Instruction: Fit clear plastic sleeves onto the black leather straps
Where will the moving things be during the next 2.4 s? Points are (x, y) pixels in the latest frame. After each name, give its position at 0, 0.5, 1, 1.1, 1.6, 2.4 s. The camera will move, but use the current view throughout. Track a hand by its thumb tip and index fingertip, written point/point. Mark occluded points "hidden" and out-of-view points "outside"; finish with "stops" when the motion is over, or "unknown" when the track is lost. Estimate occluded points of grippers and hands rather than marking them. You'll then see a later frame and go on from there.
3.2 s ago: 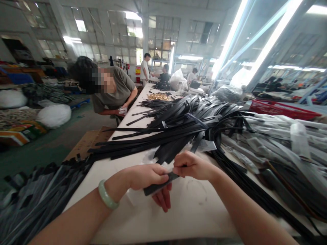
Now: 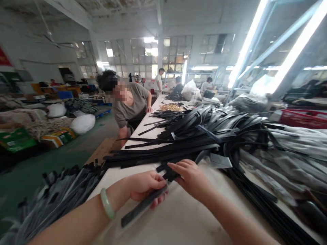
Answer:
black leather strap: (166, 184) (166, 179) (157, 183) (157, 182) (164, 178) (150, 184)
clear plastic sleeve: (137, 212) (141, 197) (138, 204) (137, 204) (148, 193) (137, 202)
left hand: (170, 182)/(167, 194) (171, 176)/(165, 188) (170, 174)/(165, 184) (170, 174)/(165, 182) (169, 174)/(163, 184) (167, 168)/(162, 174)
right hand: (174, 175)/(168, 167) (172, 178)/(167, 174) (181, 166)/(175, 164) (185, 163)/(179, 163) (176, 172)/(174, 175) (181, 153)/(179, 149)

